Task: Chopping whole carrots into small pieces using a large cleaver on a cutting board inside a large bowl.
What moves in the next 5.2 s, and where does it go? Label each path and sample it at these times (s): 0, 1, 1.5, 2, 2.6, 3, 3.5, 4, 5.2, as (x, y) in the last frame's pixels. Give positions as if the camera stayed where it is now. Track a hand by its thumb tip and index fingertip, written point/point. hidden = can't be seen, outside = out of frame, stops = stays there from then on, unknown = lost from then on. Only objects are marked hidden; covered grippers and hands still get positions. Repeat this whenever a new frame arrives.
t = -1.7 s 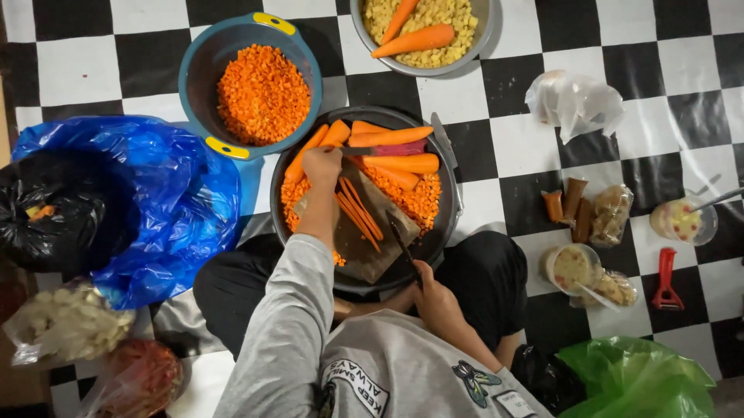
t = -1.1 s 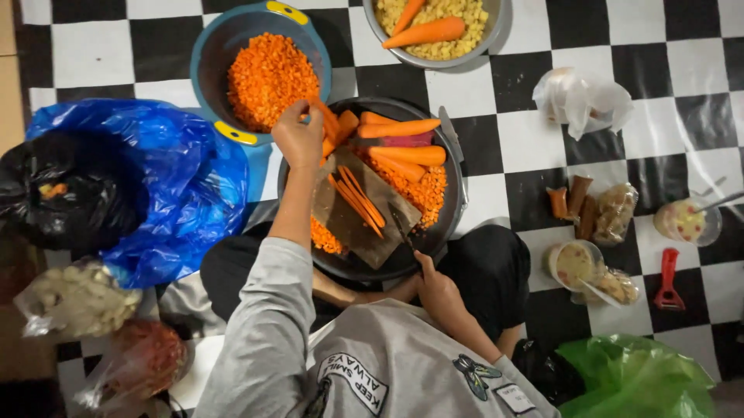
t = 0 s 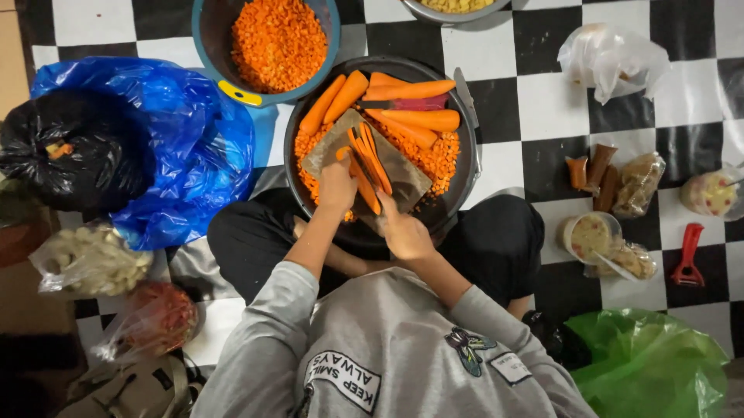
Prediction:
large cleaver: (370, 183) (383, 212) (363, 172) (371, 176) (389, 204) (361, 173) (366, 183) (385, 215) (417, 215)
left hand: (353, 176)/(347, 157) (351, 173)/(339, 147) (349, 172)/(341, 150) (350, 169)/(341, 148) (348, 166)/(339, 147) (342, 164)/(335, 153) (342, 161)/(334, 152) (338, 157)/(329, 147) (366, 177)/(371, 138)
right hand: (390, 223)/(383, 193) (421, 269)/(406, 240) (384, 221)/(374, 191) (394, 228)/(378, 197) (419, 256)/(401, 236) (383, 221)/(371, 191) (392, 229)/(378, 200) (423, 272)/(410, 248) (423, 259)/(431, 229)

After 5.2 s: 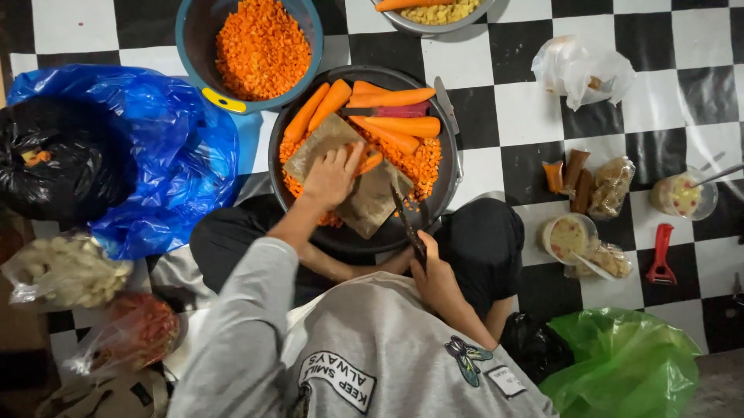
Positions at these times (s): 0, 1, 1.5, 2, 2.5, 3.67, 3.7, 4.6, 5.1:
large cleaver: (403, 216) (390, 185) (378, 184) (373, 166) (383, 183) (379, 185) stops
bunch of carrot strips: (353, 166) (335, 171) (335, 168) stops
left hand: (353, 180)/(358, 142) (358, 180)/(340, 153) (352, 177)/(339, 151) (356, 174)/(341, 151) (357, 172)/(338, 146) (353, 169)/(338, 145) (353, 170)/(338, 145) (354, 170)/(338, 140) (351, 173)/(333, 144)
right hand: (411, 259)/(418, 230) (393, 223)/(398, 199) (388, 219)/(385, 194) (391, 209)/(381, 184) (400, 229)/(392, 209) (397, 229)/(386, 208) (397, 227)/(386, 206) (387, 231)/(384, 206) (384, 226)/(395, 209)

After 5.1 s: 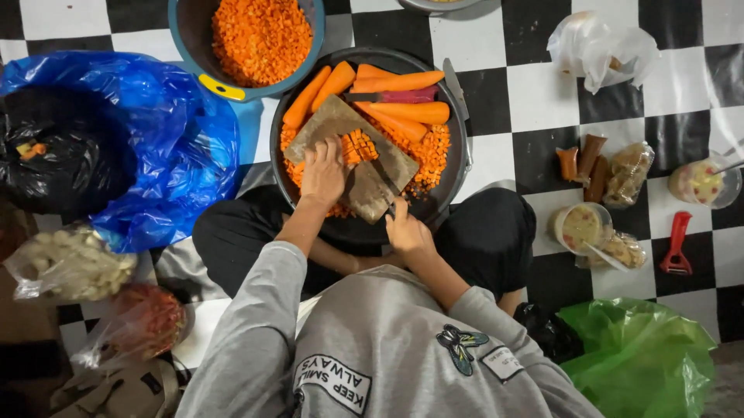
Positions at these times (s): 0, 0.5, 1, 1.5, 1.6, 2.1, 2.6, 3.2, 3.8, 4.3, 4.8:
large cleaver: (381, 181) (366, 164) (376, 179) (363, 167) (364, 166) (376, 184) (361, 166) (369, 177) (372, 186) (370, 183) (365, 178)
left hand: (352, 165)/(333, 135) (347, 162)/(333, 141) (347, 160)/(332, 136) (338, 160)/(332, 135) (338, 160)/(332, 135) (353, 167)/(329, 135) (342, 163)/(330, 143) stops
right hand: (388, 219)/(398, 201) (380, 203)/(396, 192) (387, 218)/(403, 209) (376, 205)/(391, 192) (377, 207)/(391, 194) (386, 216)/(401, 209) (376, 203)/(391, 186) (384, 215)/(396, 201) (386, 222)/(399, 214) (379, 217)/(395, 205) (376, 212)/(389, 203)

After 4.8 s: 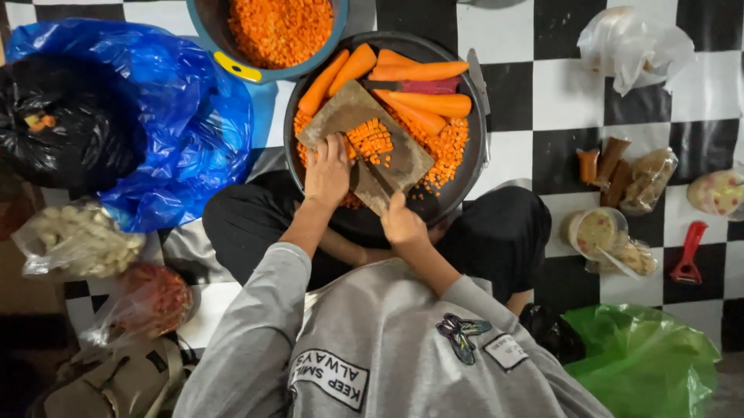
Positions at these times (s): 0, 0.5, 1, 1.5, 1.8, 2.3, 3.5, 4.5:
bunch of carrot strips: (349, 146) (348, 149) (346, 146) (351, 147) (352, 146) (352, 147) (362, 141) (364, 138)
right hand: (384, 211)/(397, 203) (382, 217)/(398, 202) (386, 222)/(403, 207) (382, 215)/(397, 207) (377, 206)/(390, 195) (381, 216)/(397, 205) (398, 214)/(413, 206) (393, 215)/(409, 205)

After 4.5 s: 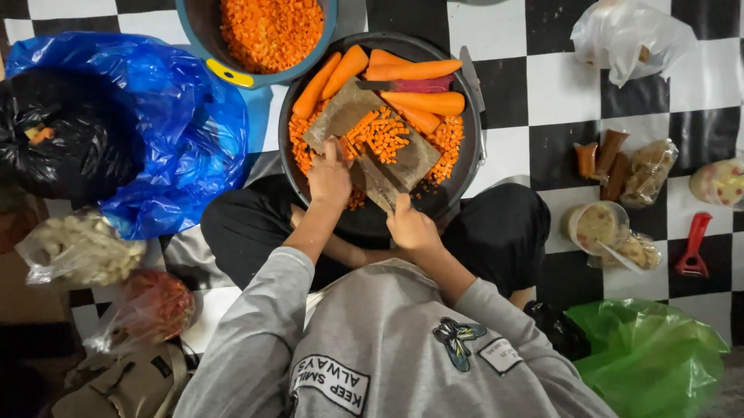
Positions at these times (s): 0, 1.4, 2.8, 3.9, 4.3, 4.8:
large cleaver: (379, 178) (374, 177) (378, 177) (369, 164) (385, 177) (379, 180)
right hand: (390, 216)/(406, 206) (389, 213)/(402, 198) (393, 212)/(407, 200) (387, 199)/(398, 186) (397, 215)/(409, 206) (394, 212)/(407, 197)

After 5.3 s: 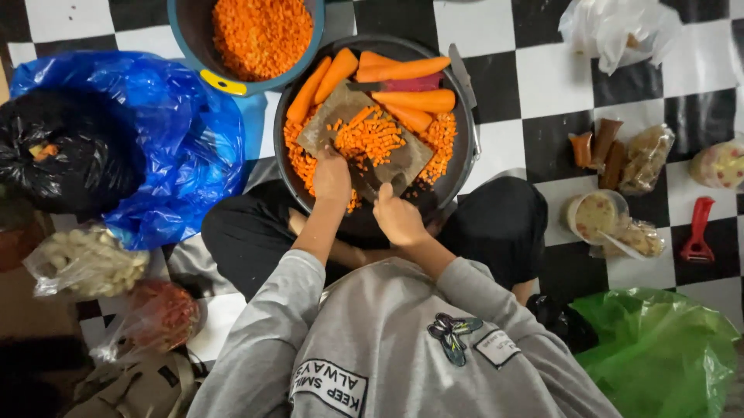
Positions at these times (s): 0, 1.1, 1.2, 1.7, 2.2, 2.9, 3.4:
large cleaver: (362, 172) (363, 181) (355, 168) (388, 191) (391, 188) (381, 189) (408, 196)
left hand: (330, 161)/(324, 140) (330, 161)/(333, 168) (330, 162)/(332, 168) (330, 158)/(328, 154) (354, 167)/(350, 162) (351, 166)/(349, 164) (376, 198)/(393, 179)
right hand: (378, 200)/(389, 190) (379, 210)/(390, 199) (375, 205)/(386, 195) (405, 223)/(418, 218) (411, 224)/(420, 219) (399, 223)/(408, 212) (409, 223)/(413, 222)

